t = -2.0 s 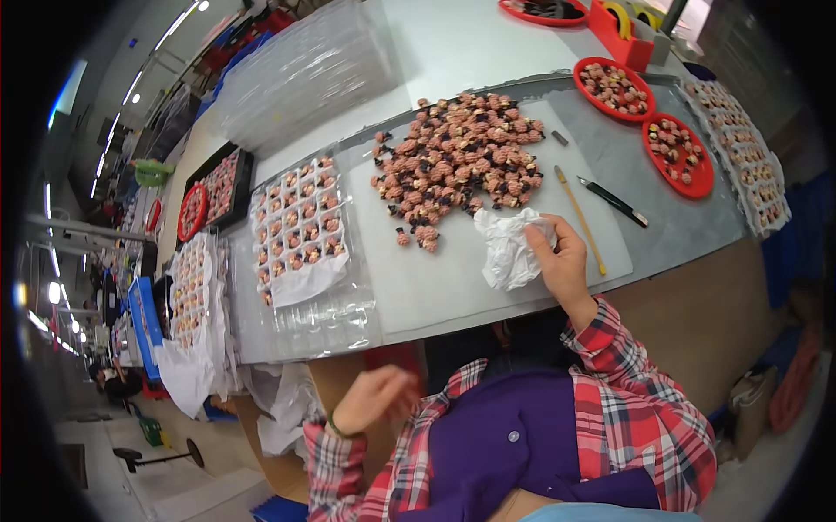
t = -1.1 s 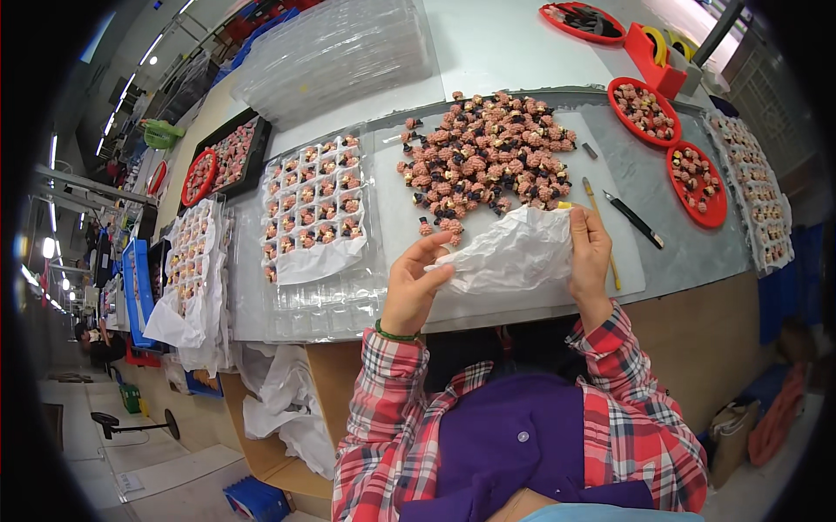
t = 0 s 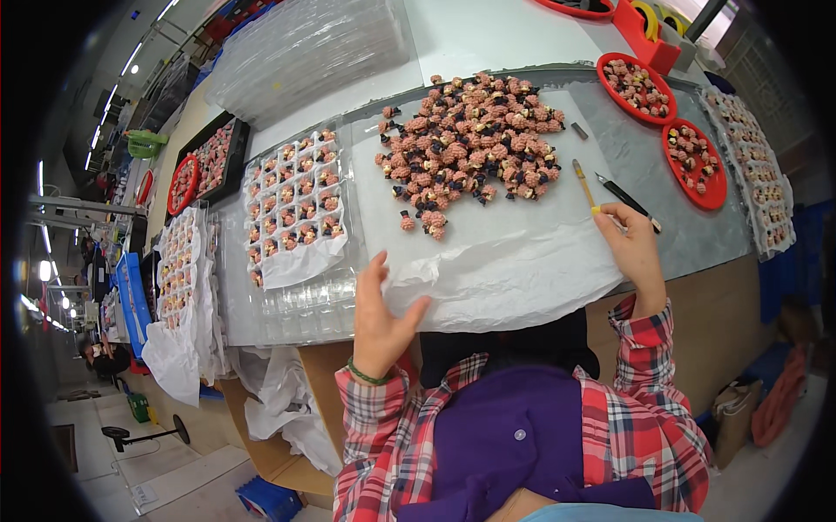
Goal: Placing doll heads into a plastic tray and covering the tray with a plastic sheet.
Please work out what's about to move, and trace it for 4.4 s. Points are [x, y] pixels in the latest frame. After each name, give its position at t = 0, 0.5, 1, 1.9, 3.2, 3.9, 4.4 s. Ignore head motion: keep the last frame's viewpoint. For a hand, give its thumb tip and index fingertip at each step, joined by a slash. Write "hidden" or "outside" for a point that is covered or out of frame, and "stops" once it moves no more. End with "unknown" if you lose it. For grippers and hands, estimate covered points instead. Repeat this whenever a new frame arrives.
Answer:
white crumpled sheet: [503, 277] [498, 274] [487, 274] [492, 286] [475, 295] stops
pink doll head: [438, 234] [438, 234] [438, 234] [438, 234] [438, 234] [432, 239] [461, 255]
left hand: [406, 283]/[398, 269] [478, 326]/[484, 311] [446, 298]/[427, 259] [418, 329]/[391, 296] [473, 259]/[471, 244] [431, 247]/[443, 236] [452, 255]/[460, 239]
right hand: [598, 216]/[599, 211] [578, 206]/[584, 201] [576, 254]/[584, 197] [505, 329]/[500, 252] [501, 277]/[495, 220] [450, 252]/[450, 224] [476, 268]/[476, 238]

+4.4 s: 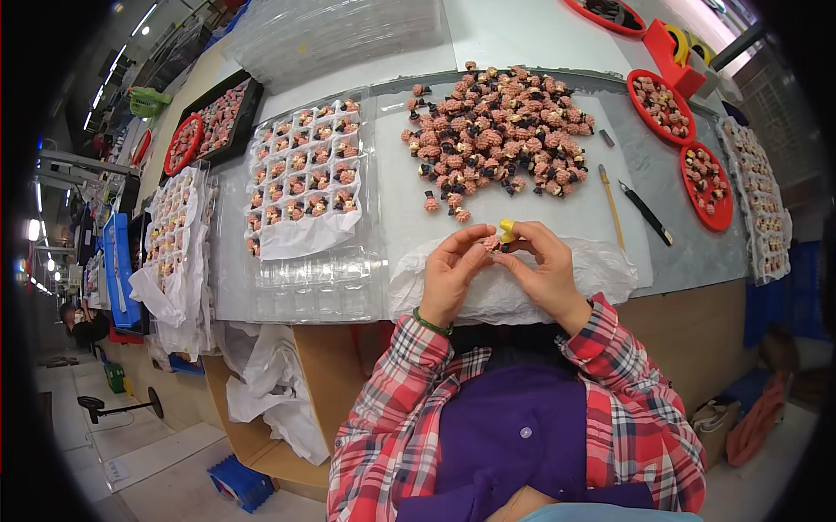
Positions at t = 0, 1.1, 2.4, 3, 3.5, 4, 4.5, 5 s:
white crumpled sheet: [512, 284] [512, 284] [512, 284] [512, 284] [500, 282] [423, 326] [316, 302] [322, 293]
pink doll head: [490, 243] [468, 255] [469, 242] [445, 271] [425, 296] [312, 349] [233, 292] hidden
pink doll head: hidden [498, 227] [493, 261] hidden hidden hidden hidden hidden
left hand: [476, 243]/[484, 227] [462, 234]/[480, 229] [480, 253]/[476, 222] [501, 270]/[496, 231] [434, 297]/[429, 268] [341, 339]/[321, 313] [254, 288]/[240, 273] [262, 265]/[248, 249]
right hand: [500, 257]/[504, 228] [502, 232]/[505, 217] [500, 261]/[500, 248] [494, 257]/[495, 247] [503, 242]/[503, 232] [553, 271]/[549, 245] [401, 248]/[401, 244] [388, 231]/[394, 232]

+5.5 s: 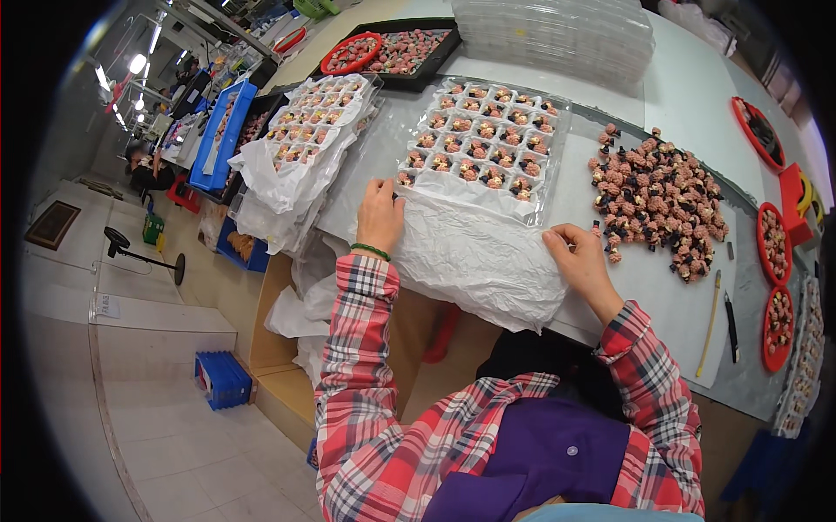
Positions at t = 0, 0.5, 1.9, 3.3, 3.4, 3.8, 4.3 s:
pink doll head: [596, 230] [596, 230] hidden [631, 300] [629, 301] [632, 303] [625, 316]
left hand: [401, 201]/[393, 180] [405, 210]/[388, 186] [630, 301]/[636, 288] [628, 292]/[635, 292] [630, 299]/[637, 291] [627, 305]/[633, 287] [631, 328]/[640, 300]
right hand: [547, 236]/[548, 237] [541, 241]/[545, 240] [643, 290]/[630, 280] [639, 310]/[644, 296] [637, 313]/[648, 294] [642, 317]/[657, 295] [639, 312]/[636, 309]

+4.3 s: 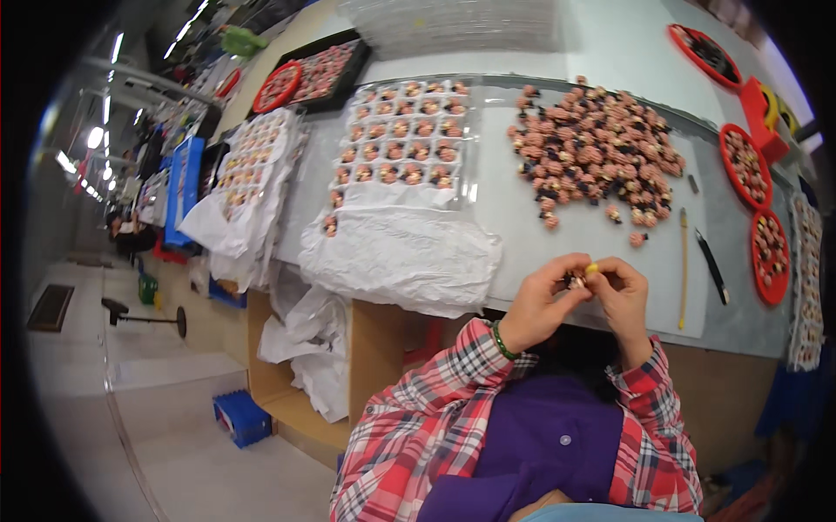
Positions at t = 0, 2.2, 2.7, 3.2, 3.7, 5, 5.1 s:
pink doll head: [637, 239] [586, 266] [571, 263] [570, 262] [568, 260] hidden hidden
pink doll head: [613, 214] [613, 214] [616, 212] [588, 264] [591, 284] hidden hidden
left hand: [580, 293]/[585, 260] [578, 264]/[585, 248] [561, 251]/[572, 247] [571, 252]/[582, 255] [575, 265]/[581, 246] [404, 201]/[365, 185] [405, 201]/[365, 185]
right hand: [587, 274]/[585, 270] [588, 281]/[593, 266] [611, 224]/[618, 211] [586, 276]/[590, 255] [596, 284]/[603, 267] [583, 263]/[579, 258] [572, 253]/[573, 241]

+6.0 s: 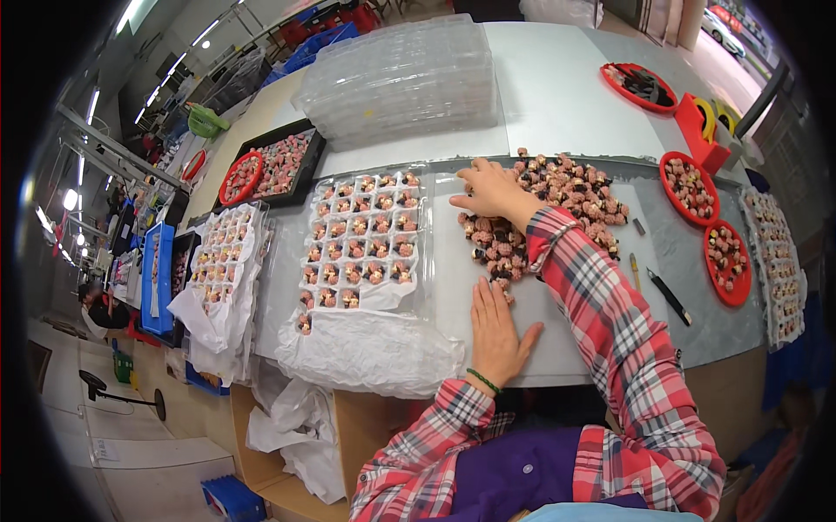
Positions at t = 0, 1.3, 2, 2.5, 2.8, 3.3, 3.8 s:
pile of pink doll heads: [546, 213] [555, 218] [563, 212] [552, 233] stops
pink doll head: hidden hidden hidden hidden hidden [504, 316] [543, 335]
left hand: [540, 325]/[495, 284] [532, 317]/[482, 279] [528, 317]/[479, 276] [523, 313]/[484, 273] [520, 313]/[489, 278] [507, 327]/[498, 314] [531, 333]/[540, 321]
right hand: [454, 204]/[461, 175] [452, 244]/[449, 237] [484, 276]/[490, 266] [560, 349]/[561, 334] [571, 344]/[572, 337] [572, 349]/[573, 343] [550, 354]/[553, 335]

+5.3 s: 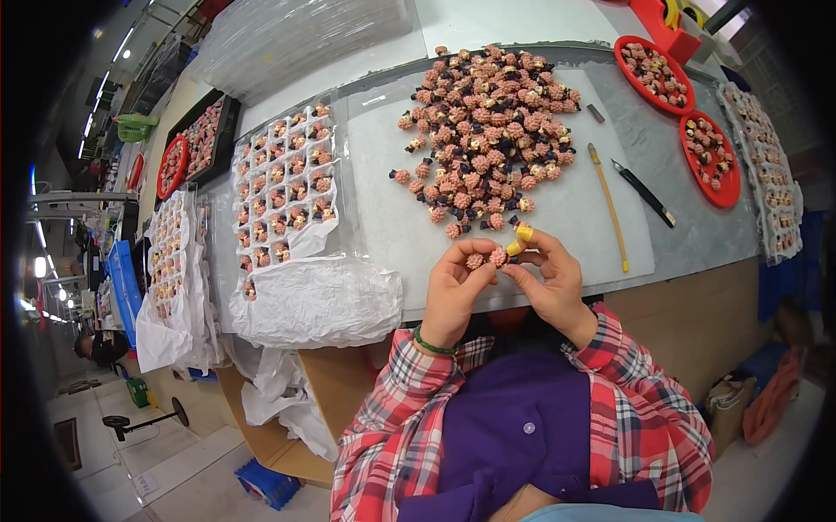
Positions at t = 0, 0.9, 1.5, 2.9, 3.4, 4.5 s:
pink doll head: [475, 261] [477, 286] [267, 263] hidden hidden hidden
pink doll head: [498, 257] [516, 274] [521, 272] [512, 243] [496, 254] [482, 267]
left hand: [490, 263]/[489, 244] [481, 295]/[478, 253] [277, 272]/[261, 258] [466, 271]/[477, 256] [487, 260]/[490, 239] [497, 265]/[499, 246]
right hand: [506, 271]/[515, 235] [517, 264]/[510, 258] [524, 253]/[511, 260] [507, 256]/[508, 235] [506, 269]/[514, 241] [512, 267]/[511, 235]

